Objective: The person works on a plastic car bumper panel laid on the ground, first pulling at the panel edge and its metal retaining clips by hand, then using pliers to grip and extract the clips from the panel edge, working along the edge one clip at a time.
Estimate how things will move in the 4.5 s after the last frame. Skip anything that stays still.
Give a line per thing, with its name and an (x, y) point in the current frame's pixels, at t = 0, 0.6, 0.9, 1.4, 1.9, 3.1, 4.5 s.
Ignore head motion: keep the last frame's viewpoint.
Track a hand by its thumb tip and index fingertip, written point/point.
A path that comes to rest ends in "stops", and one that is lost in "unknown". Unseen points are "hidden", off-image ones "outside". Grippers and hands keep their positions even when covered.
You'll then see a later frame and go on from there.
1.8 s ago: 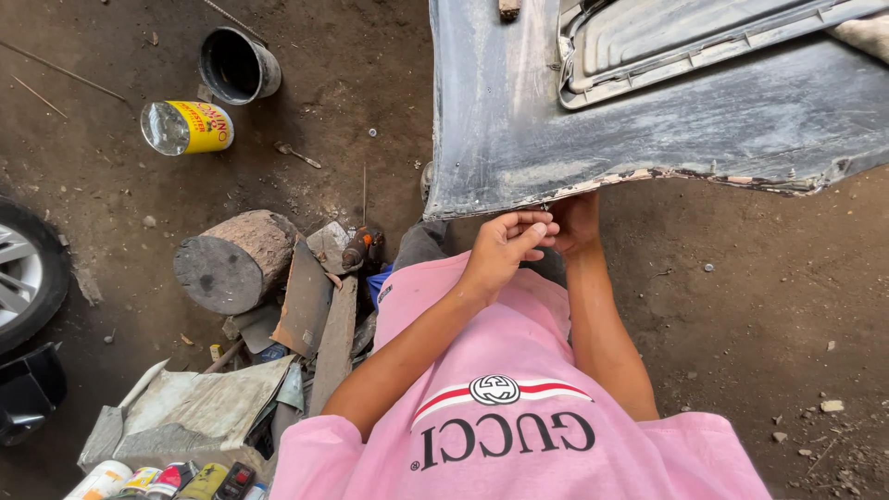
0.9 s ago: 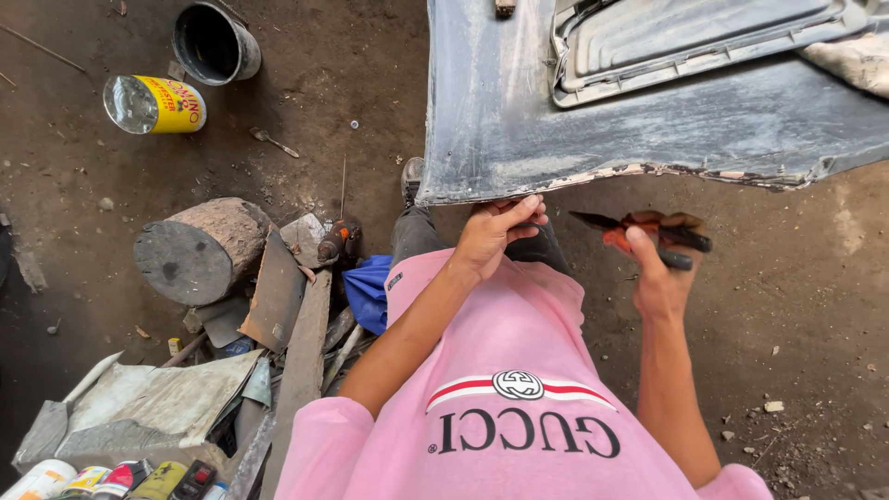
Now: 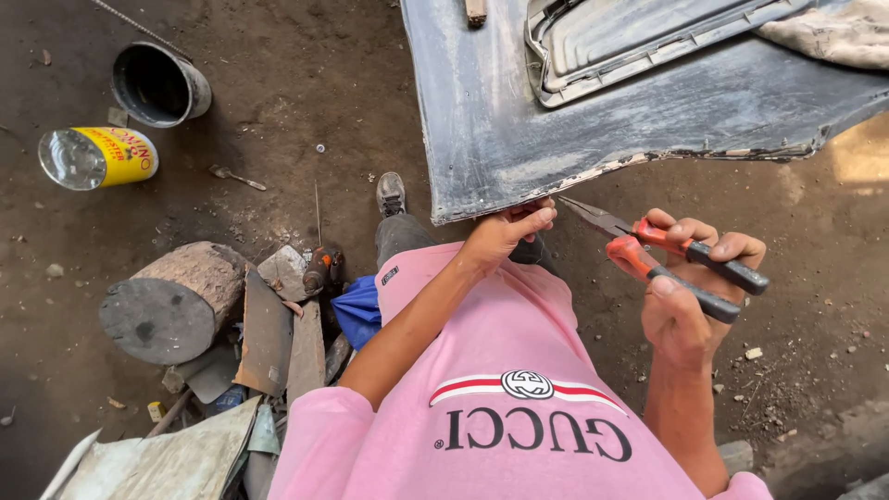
needle-nose pliers with red and black handles: (650, 249) (632, 255) (640, 255) (668, 245) (633, 210) (604, 186) (588, 183)
left hand: (547, 213)/(550, 206) (548, 212)/(542, 206) (551, 210)/(543, 208) (550, 215)/(548, 202) (567, 228)/(560, 202) (555, 202)/(554, 190) (567, 197)/(562, 195)
right hand: (661, 278)/(712, 251) (643, 288)/(701, 265) (654, 290)/(709, 265) (692, 273)/(737, 243) (699, 208)/(675, 190) (617, 211)/(611, 203) (594, 186)/(588, 173)

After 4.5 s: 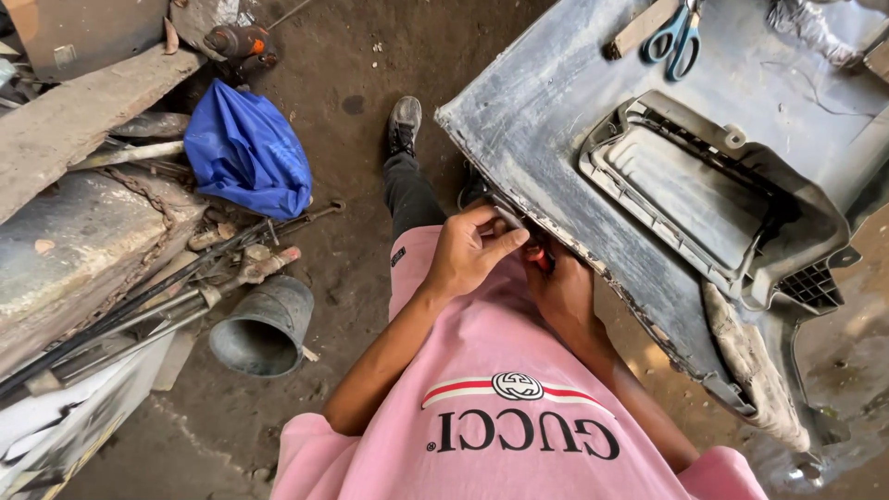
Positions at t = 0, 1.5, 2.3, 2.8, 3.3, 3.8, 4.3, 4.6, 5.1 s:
needle-nose pliers with red and black handles: (532, 246) (543, 293) (527, 286) (507, 300) (501, 309) (502, 304) (515, 282) (539, 254) (535, 254)
left hand: (523, 235)/(520, 230) (526, 243)/(518, 232) (521, 231)/(517, 217) (520, 236)/(511, 229) (523, 234)/(514, 228) (521, 228)/(516, 218) (523, 217)/(522, 210) (521, 222)/(517, 222) (515, 229)/(517, 219)
right hand: (532, 253)/(540, 240) (548, 303)/(563, 295) (549, 307)/(564, 291) (547, 322)/(534, 328) (552, 336)/(535, 331) (543, 323)/(531, 314) (549, 317)/(543, 303) (568, 296)/(572, 267) (563, 293)/(564, 258)

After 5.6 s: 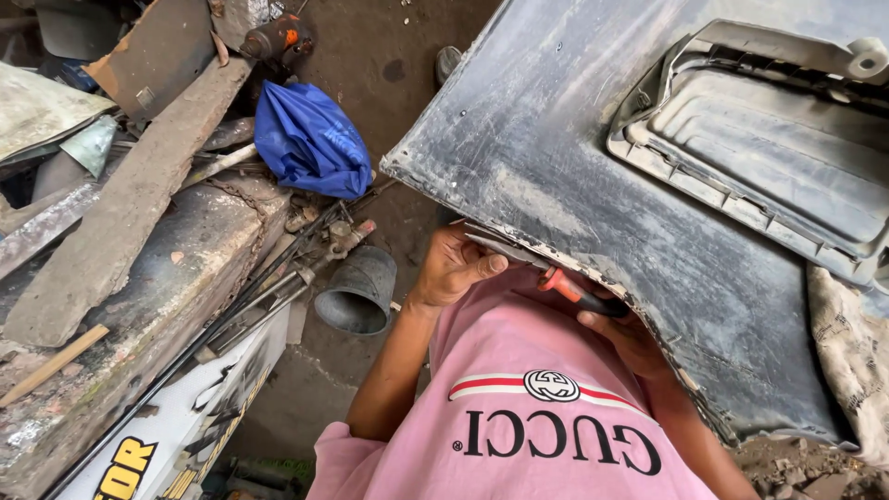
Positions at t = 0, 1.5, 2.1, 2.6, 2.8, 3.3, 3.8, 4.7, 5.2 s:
needle-nose pliers with red and black handles: (550, 278) (552, 283) (550, 284) (550, 273) (548, 270) (552, 257) (561, 265) (572, 287) (587, 271)
left hand: (502, 262)/(506, 237) (504, 256)/(505, 244) (503, 254)/(508, 241) (505, 255)/(513, 241) (501, 252)/(509, 239) (504, 250)/(509, 245) (484, 267)/(486, 254) (477, 271)/(487, 257) (485, 263)/(492, 246)
right hand: (585, 315)/(578, 287) (586, 323)/(583, 302) (588, 328)/(594, 308) (522, 307)/(558, 254) (522, 294)/(541, 258) (538, 274)/(552, 254) (549, 288)/(550, 273) (562, 315)/(558, 288) (574, 297)/(572, 275)

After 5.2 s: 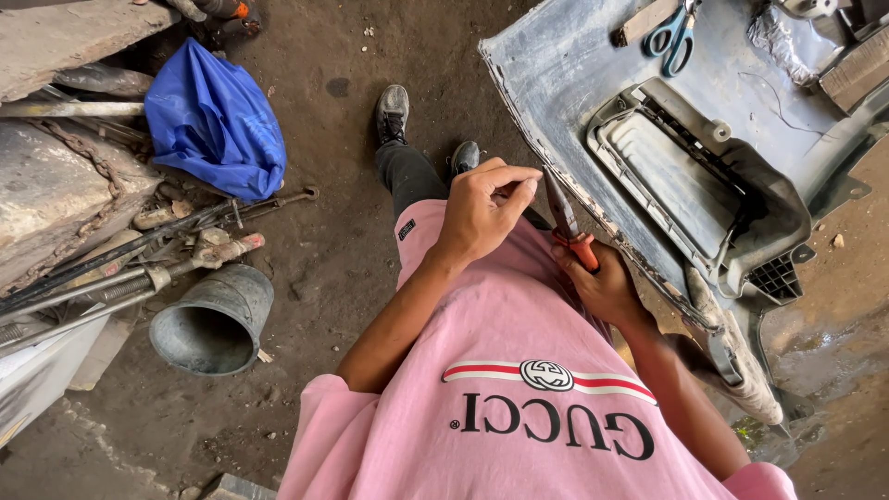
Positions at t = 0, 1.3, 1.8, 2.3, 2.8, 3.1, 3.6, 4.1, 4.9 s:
needle-nose pliers with red and black handles: (574, 236) (565, 234) (569, 235) (570, 234) (561, 271) (542, 274) (523, 286) (514, 294) (510, 294)
left hand: (531, 182)/(537, 171) (539, 163)/(537, 168) (519, 170)/(516, 173) (468, 158)/(478, 163) (556, 167)/(566, 156) (556, 177)/(555, 161) (558, 165)/(565, 139) (550, 161)/(573, 119) (562, 155)/(575, 103)
right hand: (562, 257)/(556, 243) (559, 260)/(553, 241) (556, 257)/(553, 239) (560, 253)/(554, 233) (552, 297)/(563, 277) (527, 287)/(532, 271) (510, 295)/(517, 289) (497, 299)/(503, 300) (495, 300)/(501, 299)

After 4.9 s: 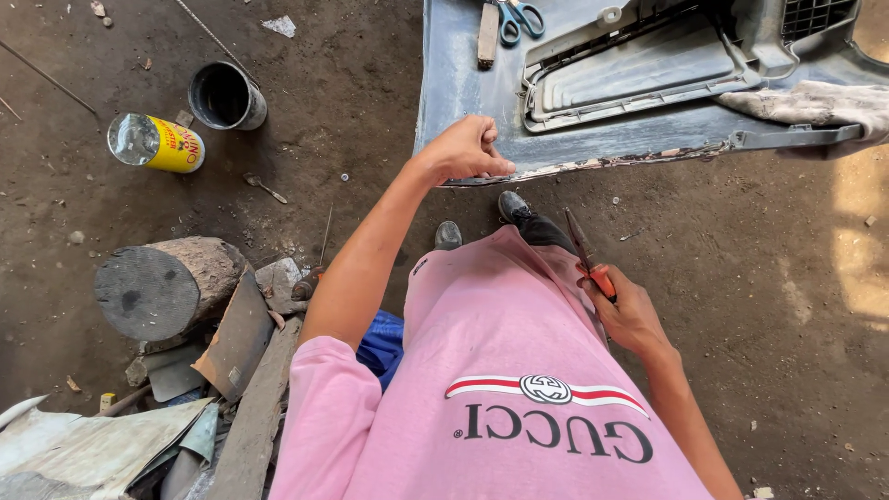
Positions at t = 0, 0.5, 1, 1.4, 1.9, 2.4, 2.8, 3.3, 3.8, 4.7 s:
needle-nose pliers with red and black handles: (592, 271) (587, 261) (588, 262) (584, 262) (585, 261) (606, 243) (599, 119) (566, 133) (571, 142) (578, 137)
left hand: (510, 169)/(480, 141) (510, 179)/(501, 153) (506, 174)/(487, 147) (507, 187)/(495, 160) (505, 186)/(493, 161) (468, 156)/(453, 161) (508, 212)/(483, 182) (508, 192)/(485, 183) (512, 189)/(493, 184) (512, 188)/(507, 182)
right hand: (585, 286)/(592, 280) (581, 280)/(588, 271) (581, 278)/(589, 272) (581, 279)/(588, 273) (581, 279)/(586, 270) (614, 257)/(613, 233) (613, 121)/(602, 92) (586, 132)/(566, 118) (592, 142)/(575, 134) (608, 135)/(582, 130)

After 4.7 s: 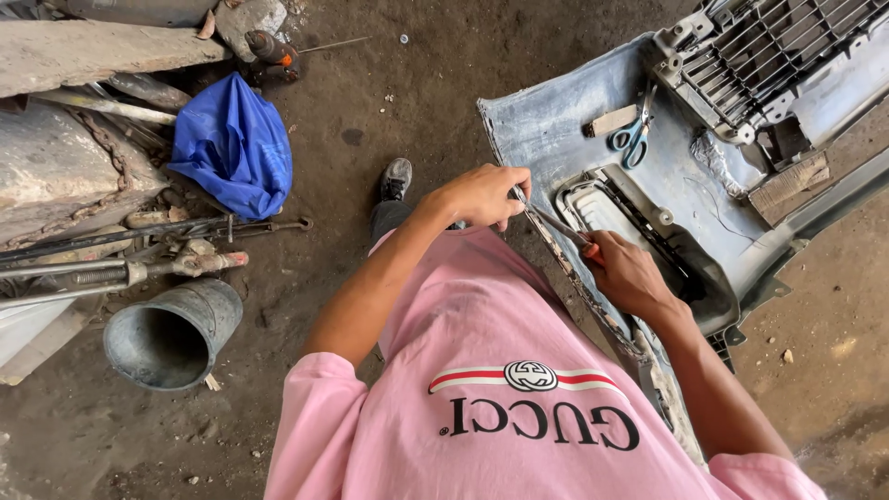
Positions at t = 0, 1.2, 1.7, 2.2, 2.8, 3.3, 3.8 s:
needle-nose pliers with red and black handles: (581, 240) (564, 218) (553, 198) (547, 197) (592, 203) (724, 243) (532, 266)
left hand: (519, 207)/(520, 200) (501, 185)/(515, 172) (495, 183)/(516, 181) (488, 181)/(506, 186) (497, 173)/(509, 151) (493, 162)/(503, 161) (547, 50)/(521, 44)
right hand: (594, 264)/(588, 241) (541, 239)/(542, 230) (530, 223)/(530, 212) (527, 221)/(527, 210) (568, 225)/(574, 231) (700, 246)/(714, 246) (509, 254)/(518, 256)

